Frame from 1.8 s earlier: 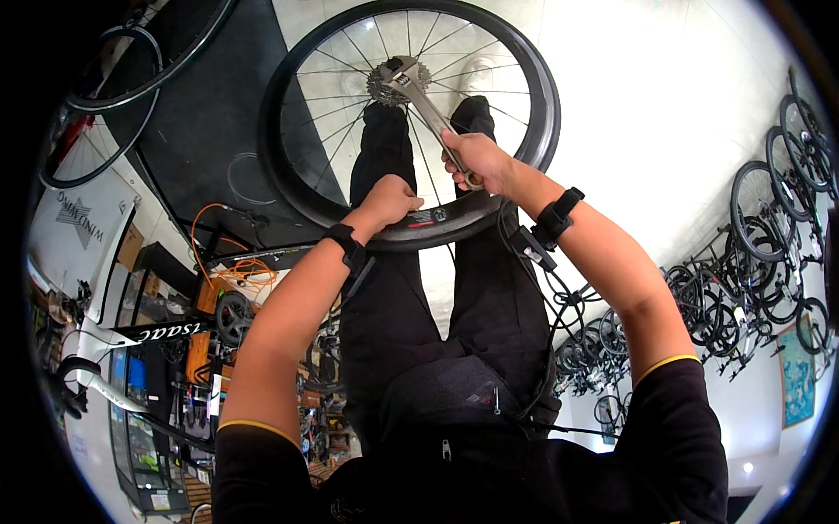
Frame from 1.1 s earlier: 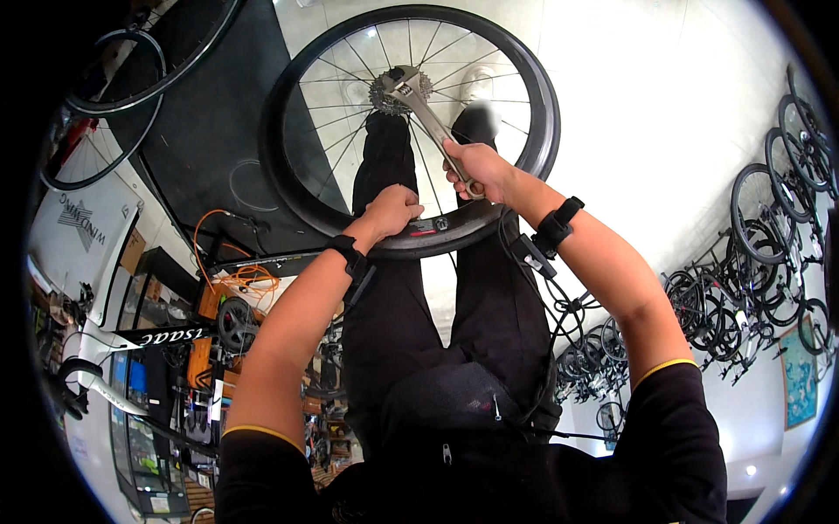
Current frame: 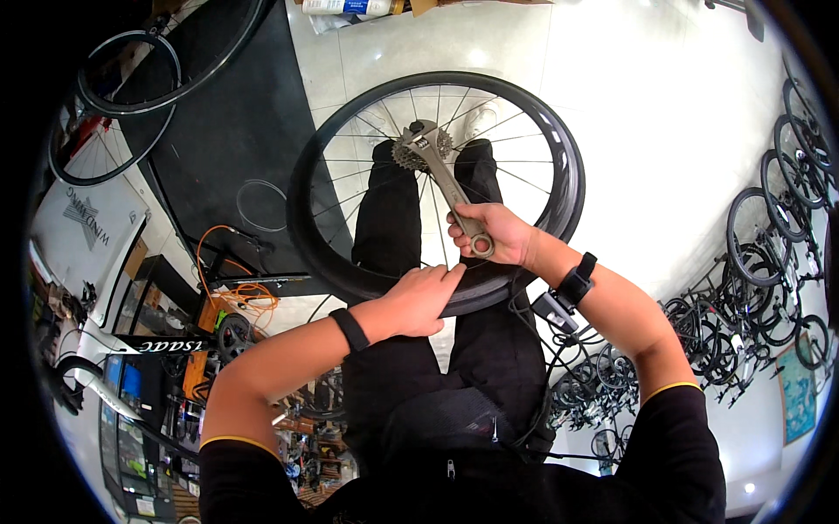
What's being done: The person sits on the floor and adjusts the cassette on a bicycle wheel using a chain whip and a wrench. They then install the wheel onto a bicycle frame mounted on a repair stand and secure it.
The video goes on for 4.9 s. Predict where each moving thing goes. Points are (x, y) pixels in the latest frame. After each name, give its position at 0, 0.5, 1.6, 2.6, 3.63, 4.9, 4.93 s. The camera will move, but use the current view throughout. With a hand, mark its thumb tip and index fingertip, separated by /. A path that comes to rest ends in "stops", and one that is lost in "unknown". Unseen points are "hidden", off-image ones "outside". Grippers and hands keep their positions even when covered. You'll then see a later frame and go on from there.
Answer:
black bicycle wheel with cassette: (435, 187) (424, 189) (419, 192) (420, 193) (424, 191) (422, 184) (421, 184)
large silver adjustable wrench: (447, 185) (427, 186) (445, 166) (439, 194) (460, 195) (451, 183) (451, 183)
small black cassette lockring tool: (417, 127) (417, 127) (417, 127) (417, 127) (434, 134) (428, 121) (428, 121)
left hand: (439, 315)/(459, 269) (419, 318)/(442, 270) (433, 317)/(454, 272) (420, 317)/(438, 282) (397, 156)/(419, 132) (441, 313)/(461, 266) (441, 315)/(461, 268)
right hand: (457, 206)/(452, 220) (433, 196)/(428, 221) (470, 195)/(466, 214) (451, 209)/(446, 231) (468, 208)/(462, 230) (460, 198)/(453, 215) (460, 200)/(453, 218)

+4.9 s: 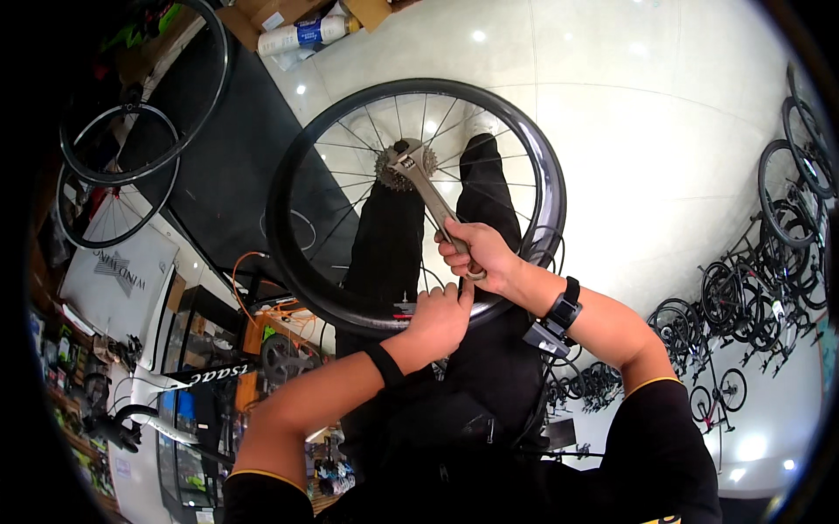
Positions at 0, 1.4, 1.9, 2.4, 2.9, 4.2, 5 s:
black bicycle wheel with cassette: (416, 203) (418, 209) (419, 213) (419, 210) (417, 211) (414, 205) (436, 198)
large silver adjustable wrench: (437, 206) (462, 159) (459, 166) (475, 156) (477, 185) (368, 206) (373, 188)
left hand: (451, 331)/(465, 284) (402, 186)/(400, 141) (489, 308)/(485, 274) (390, 179)/(400, 146) (392, 198)/(386, 183) (355, 250)/(346, 239) (349, 229)/(341, 220)
right hand: (449, 222)/(444, 241) (488, 173)/(515, 170) (483, 182)/(516, 183) (507, 171)/(536, 168) (533, 232)/(520, 205) (536, 214)/(558, 192) (553, 209)/(564, 241)

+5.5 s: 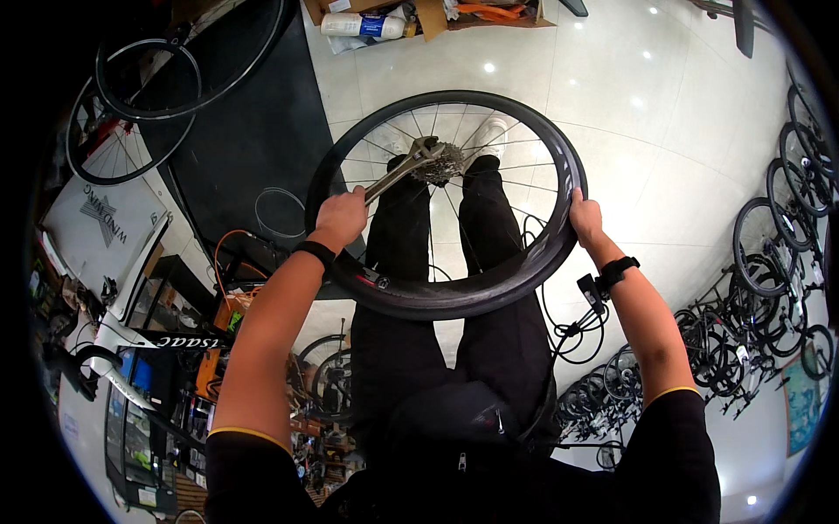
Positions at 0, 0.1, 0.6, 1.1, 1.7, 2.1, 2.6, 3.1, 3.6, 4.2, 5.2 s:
large silver adjustable wrench: (391, 178) (389, 181) (389, 182) (383, 179) (389, 173) (388, 169) (394, 165) (393, 167) (392, 180) (406, 208) hidden
left hand: (362, 207)/(356, 201) (364, 207)/(357, 200) (365, 206)/(357, 199) (360, 205)/(351, 199) (362, 195)/(352, 190) (360, 191)/(351, 184) (358, 185)/(355, 174) (361, 188)/(358, 177) (363, 203)/(356, 193) (400, 278)/(395, 270) (393, 261)/(359, 231)
right hand: (574, 189)/(574, 211) (575, 191)/(575, 213) (576, 195)/(573, 218) (572, 196)/(570, 217) (569, 228)/(561, 253) (579, 204)/(572, 222) (584, 203)/(578, 224) (580, 204)/(579, 226) (528, 172)/(536, 164) (415, 294)/(418, 258) unknown

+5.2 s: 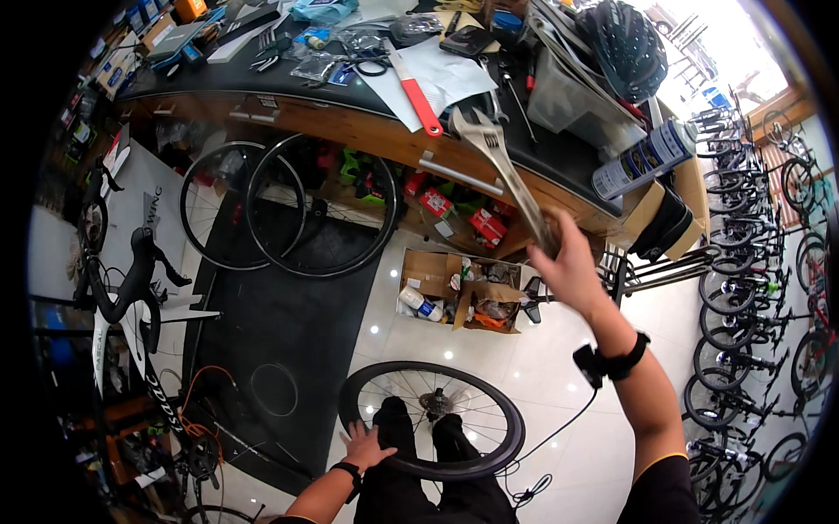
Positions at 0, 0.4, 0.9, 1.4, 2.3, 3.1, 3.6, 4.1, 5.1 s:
large silver adjustable wrench: (509, 177) (474, 87) hidden hidden hidden (473, 98) stops
small black cassette lockring tool: (438, 393) (438, 393) (438, 393) (438, 393) hidden (549, 173) (569, 159) hidden hidden
quick-release skewer: (520, 107) (520, 107) (520, 107) (520, 107) (520, 107) (520, 107) (520, 107) (520, 107) (522, 83)
left hand: (397, 450)/(373, 426) (385, 442)/(347, 425) (381, 446)/(345, 426) (379, 445)/(350, 427) (372, 446)/(349, 425) (362, 431)/(353, 420) (371, 436)/(360, 426) (370, 427)/(368, 423) (375, 429)/(365, 424)
right hand: (534, 247)/(542, 210) (509, 123)/(510, 99) (496, 113)/(507, 96) (469, 214)/(468, 188) (449, 369)/(455, 367) (548, 184)/(554, 166) (554, 155)/(576, 148) (531, 157)/(545, 137) (548, 111)/(544, 104)

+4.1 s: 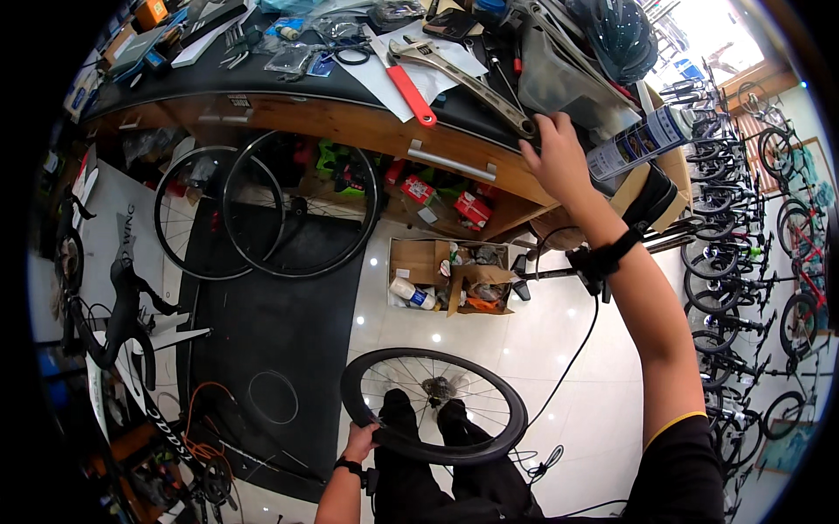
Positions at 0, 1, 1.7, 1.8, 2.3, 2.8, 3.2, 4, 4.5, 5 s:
black bicycle wheel with cassette: (434, 403) (436, 403) (439, 402) (440, 403) (443, 401) (410, 378) (426, 383) (430, 408) stops
quick-release skewer: (506, 80) (516, 66) (527, 247) (535, 258) (556, 270) (528, 326) (486, 371) (413, 488) outside outside
small black skewer nut: hidden hidden (564, 300) (563, 306) (585, 320) hidden hidden hidden hidden hidden
left hand: (378, 425)/(375, 421) (383, 426)/(371, 422) (388, 412)/(379, 404) (392, 409)/(382, 401) (402, 405)/(393, 394) (422, 420)/(399, 404) (473, 453)/(447, 426) (366, 500)/(389, 491) outside outside
right hand: (526, 141)/(539, 120) (542, 93)/(537, 87) (564, 279)/(544, 263) (564, 287)/(545, 272) (585, 302)/(570, 286) (562, 338)/(551, 329) (534, 367)/(521, 365) (469, 481)/(457, 478) outside outside

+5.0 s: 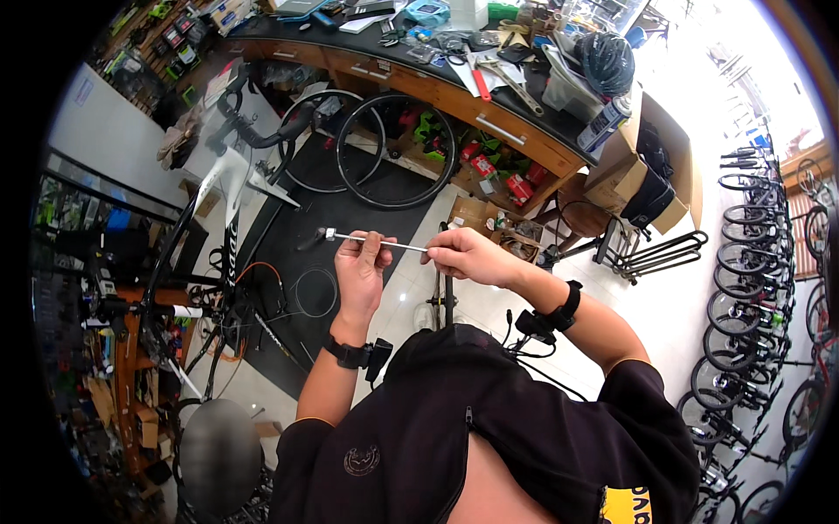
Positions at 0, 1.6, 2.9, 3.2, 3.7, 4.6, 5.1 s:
black bicycle wheel with cassette: (444, 288) (443, 288) (445, 284) (448, 283) (445, 282) (419, 327) (415, 322)
quick-release skewer: (381, 242) (387, 286) (403, 312) (408, 312) (421, 311) (428, 310) (428, 310)
left hand: (370, 238)/(379, 227) (368, 293)/(374, 293) (394, 319)/(399, 319) (397, 317)/(401, 318) (426, 319)/(427, 326) (404, 312)/(409, 315) (404, 314)/(406, 322)
right hand: (432, 253)/(425, 266) (456, 276)/(456, 277) (458, 286)/(455, 279) (459, 286)/(458, 280) (450, 292)/(447, 286) (468, 316)/(467, 319) (460, 315)/(459, 322)

